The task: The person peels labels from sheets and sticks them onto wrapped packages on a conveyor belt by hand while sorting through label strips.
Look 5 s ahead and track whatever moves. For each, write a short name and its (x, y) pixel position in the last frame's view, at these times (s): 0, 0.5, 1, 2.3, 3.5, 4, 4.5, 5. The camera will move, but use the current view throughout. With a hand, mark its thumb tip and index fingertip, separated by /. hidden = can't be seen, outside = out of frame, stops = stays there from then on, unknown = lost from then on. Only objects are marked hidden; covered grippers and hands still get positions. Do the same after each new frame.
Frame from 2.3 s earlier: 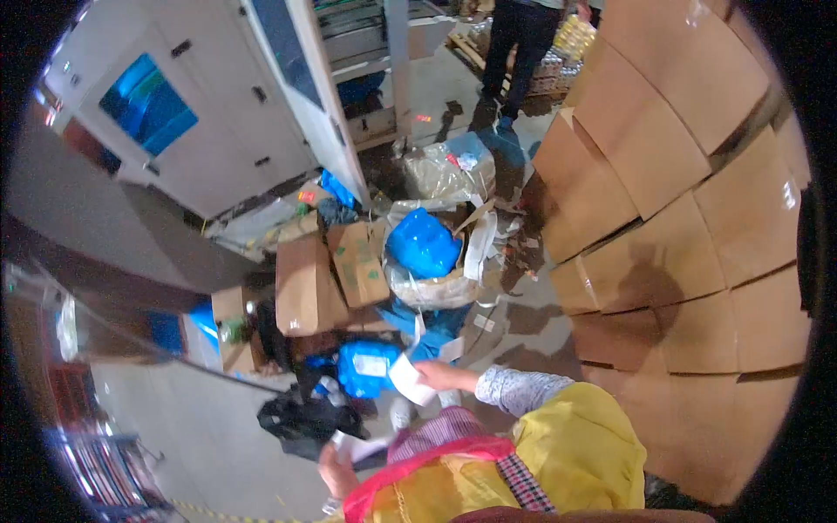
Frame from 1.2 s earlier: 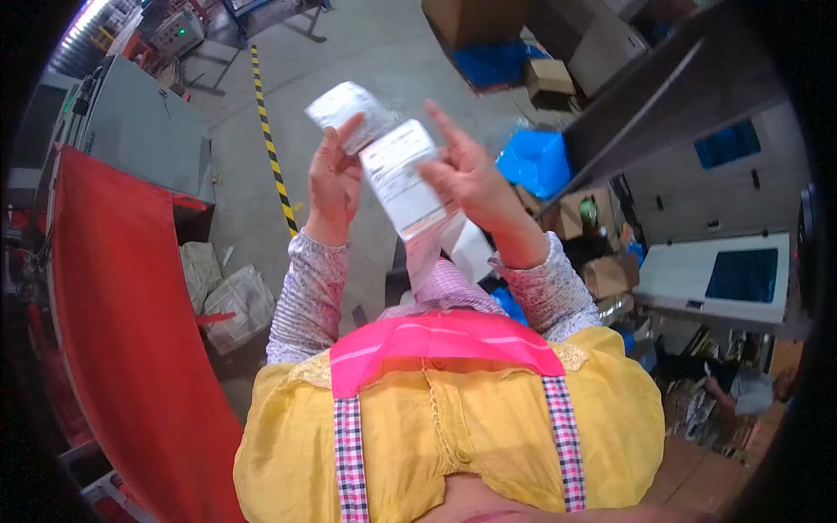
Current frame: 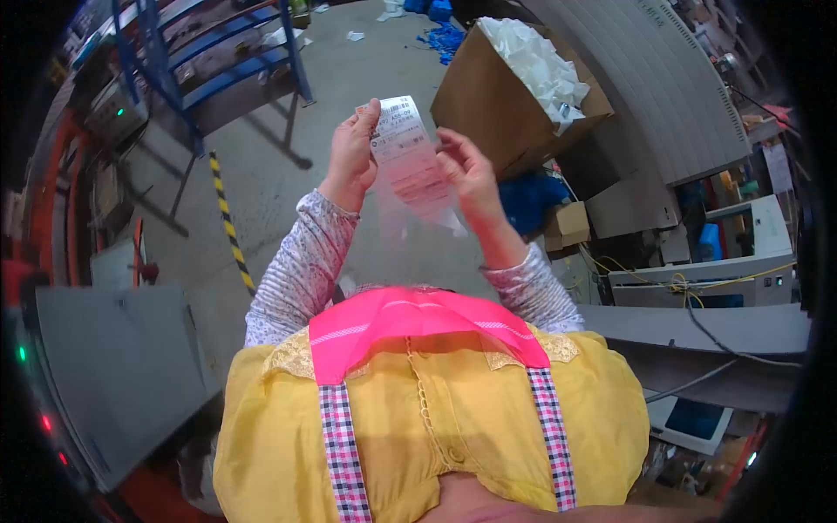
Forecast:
long strip of shipping labels: (408, 157) (423, 2) outside outside outside outside outside outside
left hand: (372, 104)/(386, 111) outside outside outside outside outside outside outside
right hand: (440, 156)/(438, 136) (440, 4)/(438, 6) outside outside outside outside outside outside

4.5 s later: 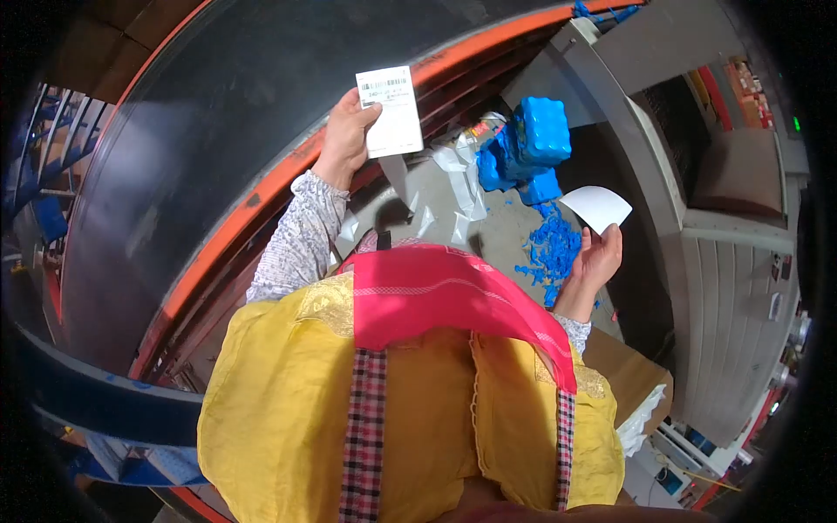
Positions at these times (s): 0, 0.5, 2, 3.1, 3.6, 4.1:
long strip of shipping labels: (390, 112) (354, 73) (433, 14) outside (423, 2) outside
white shipping label: (596, 207) (568, 150) outside outside outside outside
left hand: (383, 106)/(382, 87) (343, 71)/(345, 45) (424, 1)/outside outside outside outside
right hand: (617, 226)/(612, 218) (596, 165)/(590, 160) outside outside outside outside

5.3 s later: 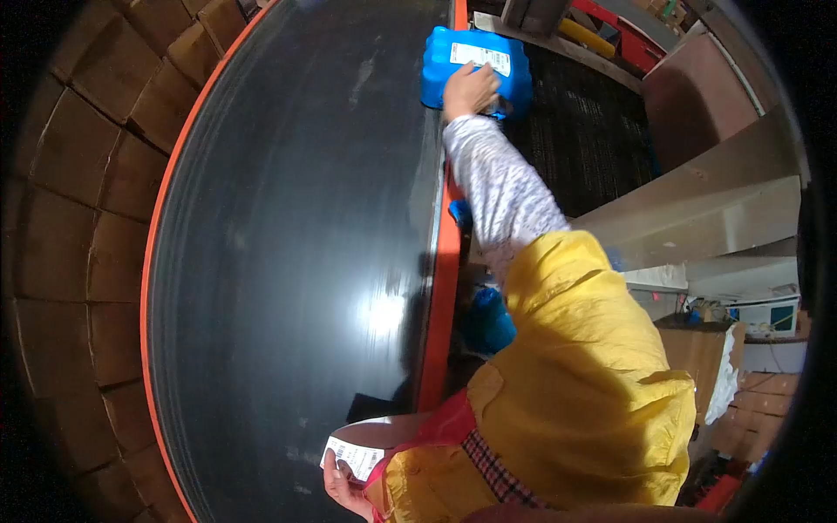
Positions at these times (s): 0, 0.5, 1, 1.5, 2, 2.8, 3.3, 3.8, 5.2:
long strip of shipping labels: (354, 456) (351, 458) (352, 458) (361, 457) (443, 515) (563, 517) (552, 522) (545, 519) (585, 433)
white shipping label: (480, 59) (480, 59) (392, 82) (377, 175) stops
blue shrink-wrapped package: (476, 72) (445, 80) (403, 126) (402, 190) stops
left hand: (331, 471)/(325, 449) (329, 471)/(327, 453) (334, 470)/(332, 453) (349, 466)/(335, 454) (433, 517)/(424, 504) (557, 515)/(559, 500) (529, 521)/(519, 509) (509, 521)/(498, 513) (570, 412)/(575, 381)
right hand: (470, 64)/(488, 65) (418, 110)/(436, 106) (360, 114)/(368, 104) (363, 301)/(371, 288) (453, 518)/(448, 509) (573, 522)/(569, 515) outside/(571, 519) (577, 516)/(574, 513) (603, 447)/(600, 443)

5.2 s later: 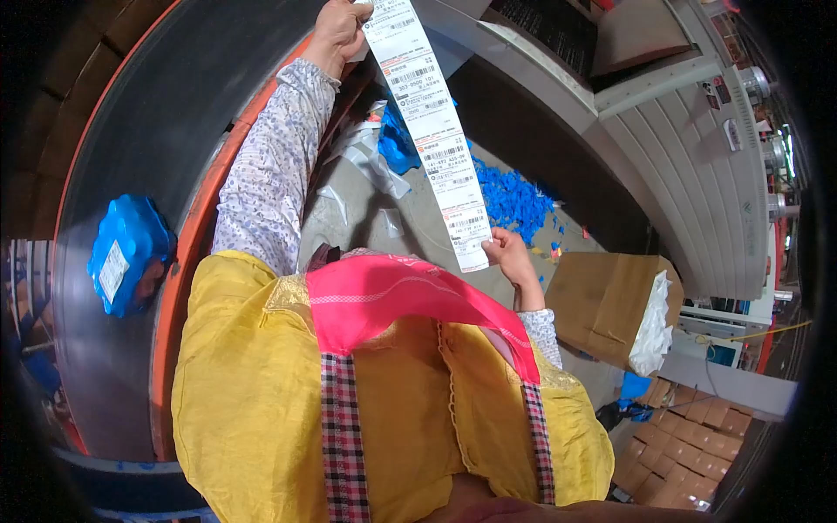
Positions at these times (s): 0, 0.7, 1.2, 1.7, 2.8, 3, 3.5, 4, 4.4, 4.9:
long strip of shipping labels: (429, 128) (404, 94) (344, 89) (346, 126) (276, 146) (259, 161) (295, 195) (315, 194) (335, 232) (376, 186)
white shipping label: hidden hidden hidden hidden (460, 147) (463, 143) (469, 152) (473, 169) (506, 222) (470, 151)
left hand: (376, 8)/outside (376, 15)/outside (325, 54)/(331, 24) (338, 123)/(316, 57) (244, 141)/(242, 126) (257, 173)/(243, 134) (300, 215)/(289, 165) (305, 234)/(306, 175) (324, 264)/(329, 203) (335, 276)/(345, 222)
right hand: (483, 243)/(478, 238) (456, 151)/(462, 125) (361, 110)/(357, 109) (376, 142)/(386, 130) (504, 142)/(503, 129) (501, 140)/(500, 122) (502, 148)/(505, 129) (503, 164)/(510, 146) (510, 200)/(490, 184) (485, 122)/(445, 110)

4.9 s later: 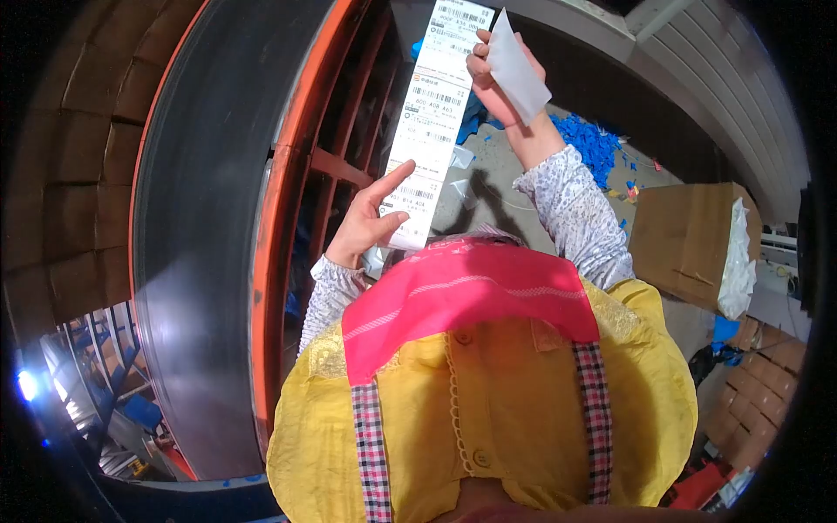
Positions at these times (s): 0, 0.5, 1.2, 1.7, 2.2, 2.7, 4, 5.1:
long strip of shipping labels: (432, 120) (436, 111) (372, 116) (349, 60) (350, 14) (335, 4) (376, 87) (349, 155)
white shipping label: (517, 68) (528, 48) (429, 148) (446, 187) (533, 150) (487, 186) (473, 197) (331, 88)
left hand: (410, 220)/(410, 165) (406, 214)/(409, 162) (338, 72)/(334, 50) (295, 15)/(290, 5) outside outside (256, 29)/outside (327, 161)/(331, 141)
right hand: (520, 36)/(478, 34) (533, 24)/(486, 23) (463, 64)/(421, 102) (448, 78)/(407, 121) outside/(399, 68) (441, 72)/(396, 132) (474, 120)/(457, 155) (403, 49)/(387, 62)

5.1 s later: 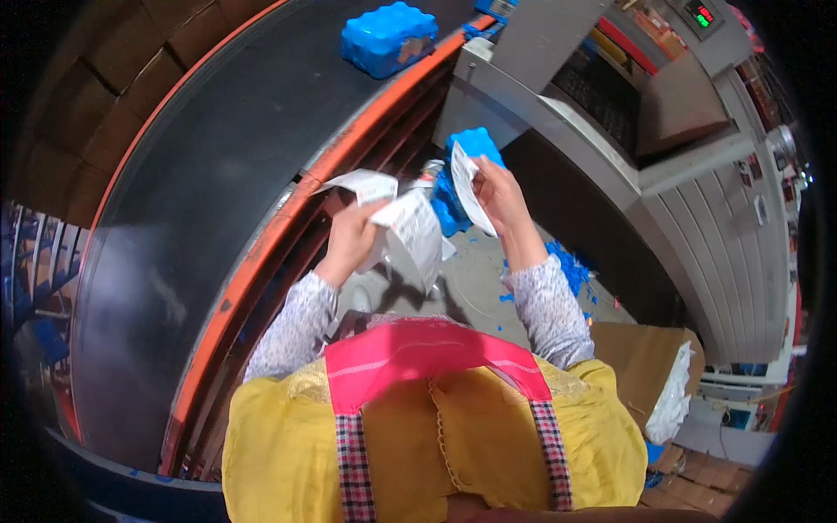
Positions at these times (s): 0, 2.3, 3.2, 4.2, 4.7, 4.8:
long strip of shipping labels: (396, 222) hidden (340, 172) (264, 174) (437, 151) (463, 189)
white shipping label: (471, 190) (150, 282) (150, 282) hidden hidden hidden
white shipping label: hidden hidden hidden (276, 111) (258, 166) (258, 166)

